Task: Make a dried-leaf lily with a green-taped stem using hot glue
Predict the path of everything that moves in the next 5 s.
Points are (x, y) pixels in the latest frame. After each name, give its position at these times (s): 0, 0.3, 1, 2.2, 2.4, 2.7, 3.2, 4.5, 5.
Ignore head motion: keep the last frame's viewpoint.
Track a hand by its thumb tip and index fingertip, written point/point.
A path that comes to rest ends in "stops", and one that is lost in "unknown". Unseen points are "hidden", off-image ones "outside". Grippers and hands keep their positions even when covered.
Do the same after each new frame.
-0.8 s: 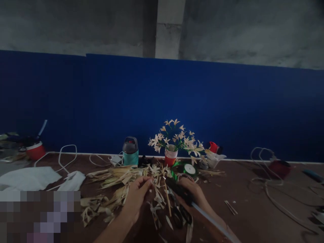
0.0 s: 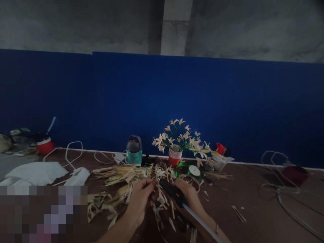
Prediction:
black hot glue gun: (173, 192) (173, 192) (173, 193) (176, 191) (181, 187) (184, 196) (196, 198) (215, 207) (215, 207)
dried-leaf lily: (158, 178) (158, 178) (159, 178) (160, 178) (166, 182) (161, 192) (157, 180) (166, 192) (168, 191)
left hand: (158, 182)/(156, 185) (158, 182)/(156, 186) (158, 182)/(156, 186) (159, 181)/(157, 186) (164, 189)/(161, 194) (160, 195)/(158, 198) (155, 181)/(155, 183) (162, 195)/(164, 198) (160, 196)/(163, 199)
right hand: (174, 193)/(174, 196) (176, 195)/(175, 196) (175, 194)/(175, 196) (174, 193)/(176, 196) (171, 193)/(175, 197) (182, 207)/(180, 202) (205, 202)/(195, 197) (175, 194)/(172, 196) (178, 193)/(174, 185)

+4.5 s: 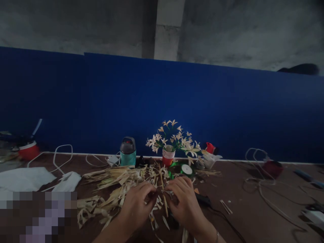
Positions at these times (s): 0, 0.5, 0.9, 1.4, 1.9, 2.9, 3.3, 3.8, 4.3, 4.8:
dried-leaf lily: (159, 191) (161, 190) (154, 183) (153, 181) (153, 172) (152, 177) (152, 177) (152, 182) (155, 179) (156, 177)
green tape strip: (172, 171) (172, 171) (171, 171) (173, 167) (156, 177) (152, 182) (151, 183) (154, 187) (154, 184) (153, 182)
left hand: (155, 194)/(158, 197) (154, 196)/(157, 198) (150, 186)/(151, 188) (150, 182)/(149, 187) (150, 179)/(148, 183) (148, 184)/(149, 185) (149, 187)/(150, 188) (148, 193)/(152, 190) (148, 195)/(153, 187) (149, 185)/(151, 185)
right hand: (167, 192)/(165, 194) (170, 191)/(167, 184) (175, 175)/(174, 177) (170, 176)/(167, 176) (159, 177)/(160, 174) (153, 182)/(158, 188) (153, 181)/(156, 186) (154, 184)/(156, 188) (154, 183)/(157, 187) (153, 182)/(154, 178)

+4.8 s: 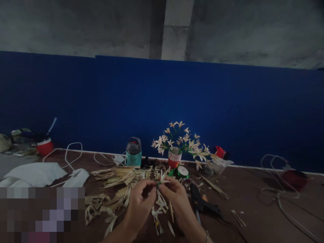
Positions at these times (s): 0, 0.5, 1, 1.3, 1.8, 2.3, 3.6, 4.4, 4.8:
dried-leaf lily: (161, 180) (158, 183) (158, 187) (159, 186) (159, 185) (160, 184) (161, 183) (149, 170) (151, 172)
green tape strip: (158, 185) (164, 185) (166, 181) (165, 183) (164, 185) (167, 187) (164, 192) (162, 175) (163, 180)
left hand: (154, 187)/(157, 188) (155, 187)/(156, 188) (157, 192)/(158, 196) (159, 194)/(160, 191) (156, 199)/(161, 198) (158, 192)/(159, 194) (160, 190)/(157, 193) (147, 177)/(147, 181) (148, 177)/(148, 180)
right hand: (159, 185)/(160, 181) (169, 190)/(161, 178) (170, 190)/(166, 193) (169, 191)/(165, 195) (166, 192)/(160, 192) (171, 193)/(163, 175) (168, 189)/(163, 175) (182, 175)/(175, 171) (185, 186)/(173, 177)

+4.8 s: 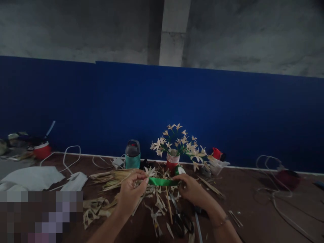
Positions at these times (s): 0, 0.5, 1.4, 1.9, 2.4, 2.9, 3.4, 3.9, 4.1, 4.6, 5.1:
dried-leaf lily: (150, 173) (161, 193) (160, 187) (158, 187) (155, 180) (157, 184) (156, 181) (155, 180) (154, 181) (154, 184) (152, 187)
green tape strip: (161, 182) (161, 203) (169, 181) (168, 183) (163, 183) (160, 191) (162, 189) (159, 190) (158, 190) (158, 193) (158, 194)
left hand: (147, 179)/(147, 182) (162, 203)/(157, 202) (158, 194)/(157, 198) (155, 194)/(156, 197) (155, 186)/(149, 187) (155, 193)/(152, 189) (156, 188)/(151, 190) (155, 186)/(152, 188) (154, 188)/(153, 187) (153, 192)/(153, 191) (155, 196)/(156, 190)
right hand: (183, 188)/(172, 179) (167, 198)/(157, 189) (166, 192)/(163, 196) (165, 193)/(162, 197) (167, 187)/(160, 175) (160, 191)/(161, 194) (160, 190)/(160, 191) (161, 191)/(161, 191) (162, 192)/(161, 192) (161, 194)/(160, 195) (162, 194)/(162, 195)

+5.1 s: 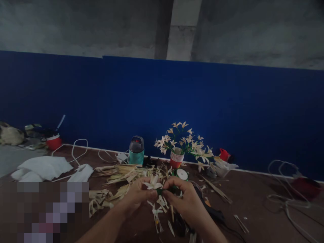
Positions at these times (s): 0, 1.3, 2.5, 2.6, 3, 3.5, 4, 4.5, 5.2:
dried-leaf lily: (154, 184) (159, 184) (163, 191) (163, 193) (165, 199) (168, 191) (163, 182) (162, 180) (158, 180)
green tape strip: (160, 192) (165, 198) (162, 204) (163, 207) (166, 216) (165, 207) (167, 201) (165, 195) (164, 198)
left hand: (157, 193)/(158, 187) (160, 193)/(160, 190) (159, 200)/(157, 201) (159, 203)/(159, 201) (159, 212)/(160, 209) (163, 202)/(158, 195) (156, 188)/(157, 192) (161, 188)/(154, 189) (158, 183)/(154, 186)
right hand: (164, 192)/(164, 193) (166, 189)/(162, 174) (164, 198)/(158, 178) (164, 201)/(157, 186) (162, 213)/(161, 205) (163, 199)/(163, 195) (158, 187)/(160, 189) (165, 189)/(163, 183) (162, 189)/(167, 192)

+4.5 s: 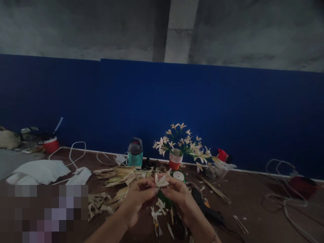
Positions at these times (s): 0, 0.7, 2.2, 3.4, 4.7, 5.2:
dried-leaf lily: (161, 182) (157, 182) (158, 180) (161, 195) (162, 186) (164, 181)
green tape strip: (164, 197) (163, 200) (168, 193) (163, 212) (163, 206) (166, 202)
left hand: (160, 190)/(153, 191) (157, 185)/(153, 188) (153, 185)/(153, 189) (159, 208)/(163, 203) (160, 199)/(157, 197) (158, 191)/(156, 192)
right hand: (163, 191)/(161, 185) (160, 191)/(165, 194) (166, 188)/(165, 184) (162, 202)/(160, 200) (163, 195)/(161, 193) (158, 188)/(160, 189)

